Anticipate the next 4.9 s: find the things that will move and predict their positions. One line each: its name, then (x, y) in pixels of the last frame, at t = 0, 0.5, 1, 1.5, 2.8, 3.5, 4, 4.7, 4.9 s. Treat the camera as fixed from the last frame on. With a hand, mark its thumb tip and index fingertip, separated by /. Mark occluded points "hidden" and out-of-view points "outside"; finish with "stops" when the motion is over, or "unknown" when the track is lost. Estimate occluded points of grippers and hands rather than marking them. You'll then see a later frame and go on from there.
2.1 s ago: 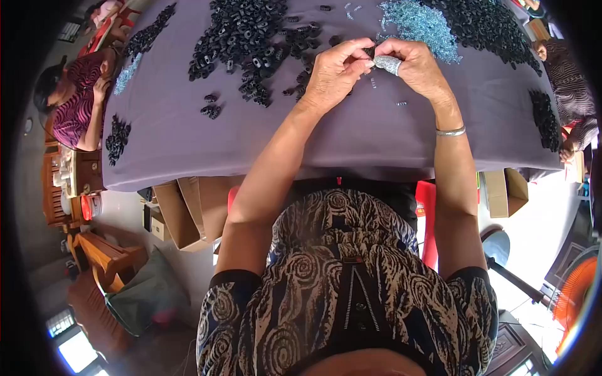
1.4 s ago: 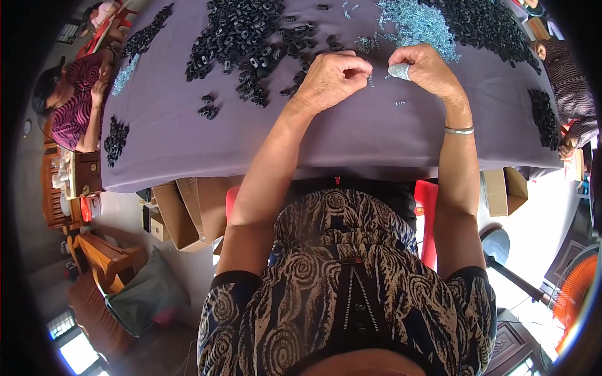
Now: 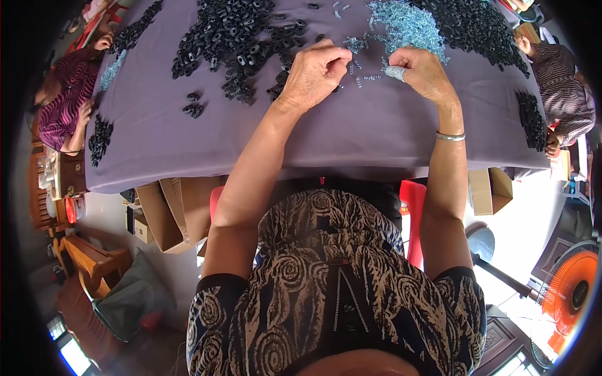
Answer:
left hand: (342, 62)/(349, 58) (360, 59)/(366, 49) (356, 61)/(361, 46) (355, 62)/(360, 49) (365, 69)/(365, 43) (362, 66)/(361, 41) (358, 58)/(355, 38) (354, 74)/(357, 58) (353, 74)/(357, 59)
right hand: (401, 71)/(397, 66) (392, 70)/(391, 66) (399, 70)/(394, 65) (388, 64)/(379, 58) (373, 63)/(371, 61) (371, 56)/(368, 60) (377, 50)/(376, 48) (393, 54)/(388, 49) (388, 48)/(382, 43)

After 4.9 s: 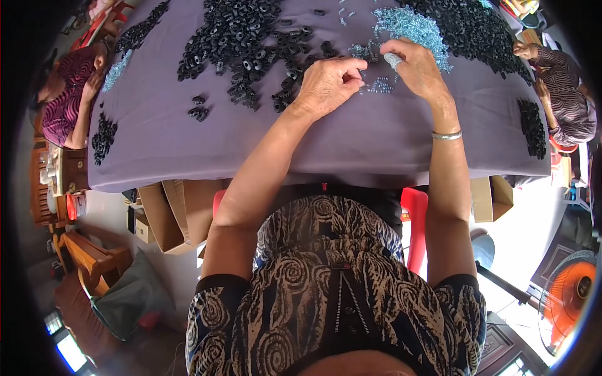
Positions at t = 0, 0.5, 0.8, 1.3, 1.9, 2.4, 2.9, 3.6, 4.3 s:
tangled clump of small springs: (360, 52) (360, 52) (360, 52) (360, 52) (360, 52) (360, 52) (360, 52) (356, 52) (372, 44)
left hand: (358, 82)/(362, 67) (351, 66)/(354, 54) (347, 62)/(347, 50) (354, 64)/(357, 44) (350, 62)/(354, 45) (352, 65)/(357, 50) (355, 67)/(358, 51) (336, 52)/(334, 38) (340, 65)/(347, 47)
right hand: (393, 56)/(387, 51) (406, 62)/(401, 57) (389, 56)/(382, 50) (377, 65)/(377, 61) (395, 65)/(390, 58) (405, 81)/(390, 76) (401, 85)/(398, 81) (371, 47)/(359, 39) (379, 44)/(373, 40)

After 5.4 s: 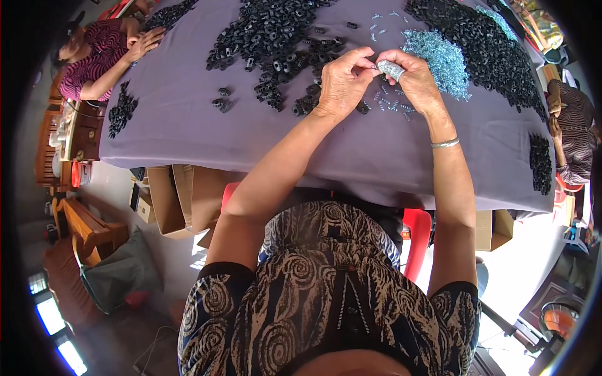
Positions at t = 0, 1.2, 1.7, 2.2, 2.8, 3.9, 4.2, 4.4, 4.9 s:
left hand: (373, 71)/(371, 54) (376, 72)/(374, 56) (376, 70)/(380, 60) (371, 67)/(381, 63) (373, 79)/(378, 68) (373, 78)/(373, 63) (384, 69)/(380, 48) (387, 68)/(386, 55) (379, 61)/(381, 59)
right hand: (383, 66)/(377, 64) (383, 70)/(384, 70) (385, 70)/(383, 68) (379, 74)/(379, 67) (400, 89)/(401, 85) (404, 75)/(402, 69) (399, 73)/(397, 67) (390, 74)/(390, 68) (402, 69)/(402, 67)

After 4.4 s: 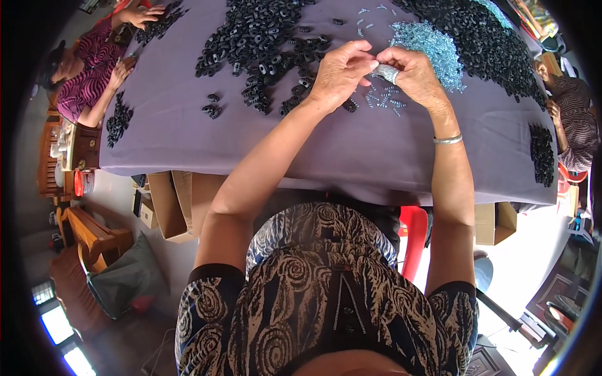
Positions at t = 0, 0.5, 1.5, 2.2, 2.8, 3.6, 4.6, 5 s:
left hand: (375, 63)/(373, 50) (366, 57)/(368, 54) (363, 52)/(364, 46) (359, 66)/(364, 59) (353, 57)/(359, 53) (367, 71)/(371, 56) (354, 64)/(361, 54) (360, 65)/(368, 54)
right hand: (379, 69)/(379, 63) (391, 63)/(391, 61) (374, 57)/(368, 61) (406, 69)/(404, 66) (381, 83)/(369, 80) (386, 71)/(373, 66) (383, 74)/(381, 70) (384, 74)/(384, 69)

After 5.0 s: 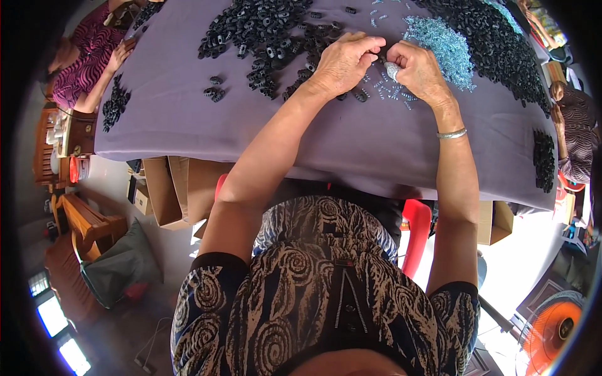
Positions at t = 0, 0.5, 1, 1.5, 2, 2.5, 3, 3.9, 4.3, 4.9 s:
left hand: (372, 55)/(381, 44) (378, 54)/(385, 43) (376, 57)/(383, 41) (379, 59)/(384, 41) (375, 54)/(380, 47) (361, 60)/(385, 50) (353, 43)/(369, 30) (263, 107)/(262, 88) (268, 106)/(268, 89) (261, 102)/(260, 88)
right hand: (395, 66)/(396, 61) (396, 61)/(393, 53) (394, 57)/(389, 49) (392, 56)/(390, 51) (392, 57)/(390, 51) (399, 64)/(398, 59) (403, 61)/(403, 58) (335, 102)/(337, 94) (308, 156)/(305, 151) (303, 150)/(303, 144)

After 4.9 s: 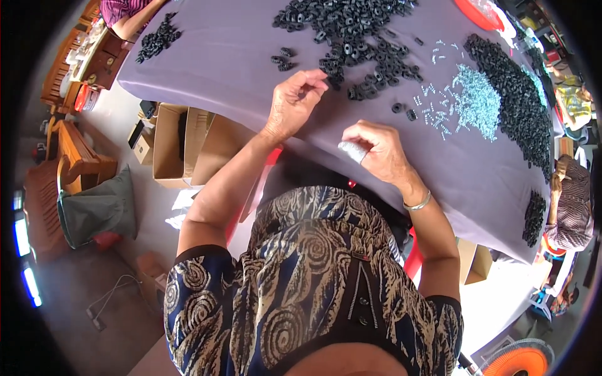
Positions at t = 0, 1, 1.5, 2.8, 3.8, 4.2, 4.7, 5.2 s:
small black plastic part: (411, 115) (411, 115) (412, 109) (381, 107) (382, 98) (380, 98) (372, 88) (366, 80)
left hand: (320, 89)/(324, 76) (336, 115)/(335, 113) (371, 116)/(376, 103) (383, 115)/(386, 107) (378, 101)/(384, 93) (377, 101)/(383, 94) (369, 91)/(373, 82) (362, 82)/(365, 74)
right hand: (347, 144)/(351, 140) (427, 119)/(420, 105) (414, 115)/(414, 106) (435, 112)/(433, 102) (394, 95)/(390, 85) (393, 104)/(388, 89) (419, 99)/(419, 87) (397, 114)/(397, 102)

